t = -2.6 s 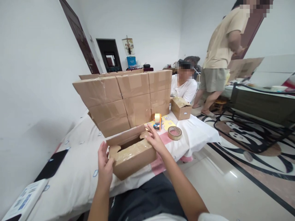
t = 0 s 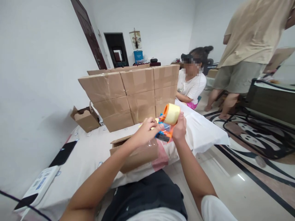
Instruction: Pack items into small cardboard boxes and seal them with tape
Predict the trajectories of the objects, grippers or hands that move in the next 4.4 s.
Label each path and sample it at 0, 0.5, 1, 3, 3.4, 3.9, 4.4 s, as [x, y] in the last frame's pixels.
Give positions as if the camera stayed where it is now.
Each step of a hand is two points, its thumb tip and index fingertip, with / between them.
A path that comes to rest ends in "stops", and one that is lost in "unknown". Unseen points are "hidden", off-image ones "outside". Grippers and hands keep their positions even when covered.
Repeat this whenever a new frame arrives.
small cardboard box: [136, 155] [136, 155] [136, 155] [136, 155] [136, 155] [136, 155] [119, 144]
orange and blue tape dispenser: [168, 122] [173, 123] [171, 124] hidden [159, 121] stops
strip of clear tape: hidden hidden hidden [155, 158] [152, 148] [144, 161] [131, 139]
left hand: [163, 123]/[163, 130] [167, 136]/[170, 135] [163, 141]/[158, 141] [149, 165]/[151, 160] [142, 161]/[144, 154] [138, 160]/[135, 150] [121, 144]/[122, 134]
right hand: [182, 110]/[171, 115] [187, 114]/[176, 121] [187, 109]/[177, 115] unknown

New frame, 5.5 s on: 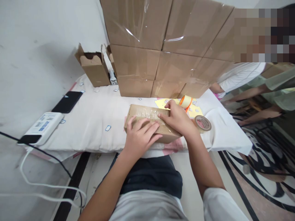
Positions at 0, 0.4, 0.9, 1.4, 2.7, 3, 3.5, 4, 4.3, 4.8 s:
small cardboard box: [151, 124] [150, 124] [149, 122] [147, 124] [142, 111] [143, 111] [139, 114] [135, 115] [131, 117] [130, 117]
left hand: [161, 133]/[159, 125] [161, 135]/[164, 124] [160, 135]/[165, 128] [162, 131]/[166, 125] [147, 118]/[150, 114] [153, 122]/[150, 115] [159, 127]/[160, 118] [157, 129]/[157, 125] [153, 135]/[151, 126] [151, 132]/[148, 128]
right hand: [160, 114]/[165, 110] [161, 114]/[166, 112] [200, 100]/[197, 98] [197, 103]/[196, 103] [169, 121]/[167, 123] [168, 121]/[168, 123] [162, 125]/[164, 118] stops

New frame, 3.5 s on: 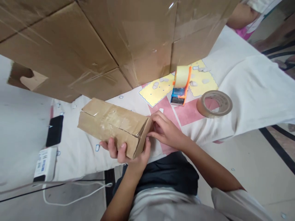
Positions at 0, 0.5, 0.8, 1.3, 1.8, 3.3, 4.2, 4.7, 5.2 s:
small cardboard box: [115, 127] [116, 127] [116, 127] [117, 126] [118, 124] [241, 38] [247, 30] [254, 31] [254, 31]
left hand: [145, 136]/[128, 142] [145, 138]/[140, 139] [146, 142]/[137, 136] [143, 139]/[137, 135] unknown
right hand: [148, 134]/[148, 124] [149, 135]/[148, 123] [147, 134]/[148, 124] [147, 132]/[149, 125] [147, 137]/[144, 114] outside [248, 70]/[266, 51] outside outside

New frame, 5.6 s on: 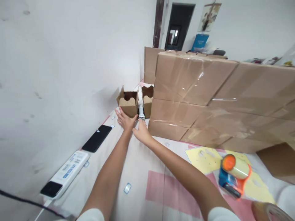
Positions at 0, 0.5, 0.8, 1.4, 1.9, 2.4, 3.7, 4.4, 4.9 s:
small cardboard box: [128, 103] [126, 101] [127, 101] [125, 99] [114, 119] [191, 197] outside outside outside
green and white pouch: [141, 104] [139, 103] [139, 105] [139, 105] [144, 143] outside hidden [193, 210] [193, 210]
left hand: [136, 115]/[118, 108] [133, 115]/[118, 109] [135, 114]/[117, 110] [131, 115]/[116, 110] [114, 151]/[102, 138] outside/[151, 177] outside/[157, 176] outside/[156, 187] outside/[179, 214]
right hand: [135, 127]/[136, 119] [138, 116]/[142, 114] [138, 115]/[140, 114] [134, 117]/[138, 114] [149, 142]/[145, 141] outside [180, 201]/[170, 197] unknown

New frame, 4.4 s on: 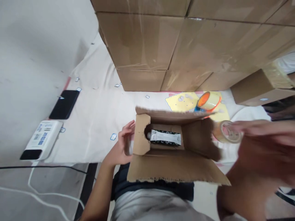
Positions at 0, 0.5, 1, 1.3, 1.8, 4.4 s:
orange and blue tape dispenser: [207, 103] [207, 103] [207, 103] [207, 103] [207, 103] [237, 178]
small cardboard box: [174, 146] [177, 138] [178, 137] [177, 134] [186, 146] [189, 183]
left hand: [138, 157]/[132, 129] [140, 158]/[148, 140] [144, 145]/[151, 131] [155, 153]/[157, 133] [155, 161]/[148, 137] [236, 214]/[220, 182]

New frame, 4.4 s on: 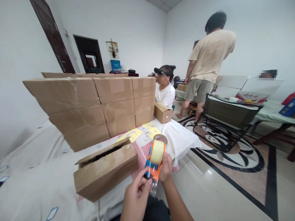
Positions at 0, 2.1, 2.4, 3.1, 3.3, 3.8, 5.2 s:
orange and blue tape dispenser: [155, 160] hidden [156, 165] [151, 169] [151, 169] [149, 168] hidden
left hand: [151, 178]/[150, 170] [146, 185]/[142, 180] [146, 188]/[142, 190] [142, 188]/[136, 187] [141, 192]/[135, 190] [141, 193]/[132, 190] [140, 185]/[136, 184]

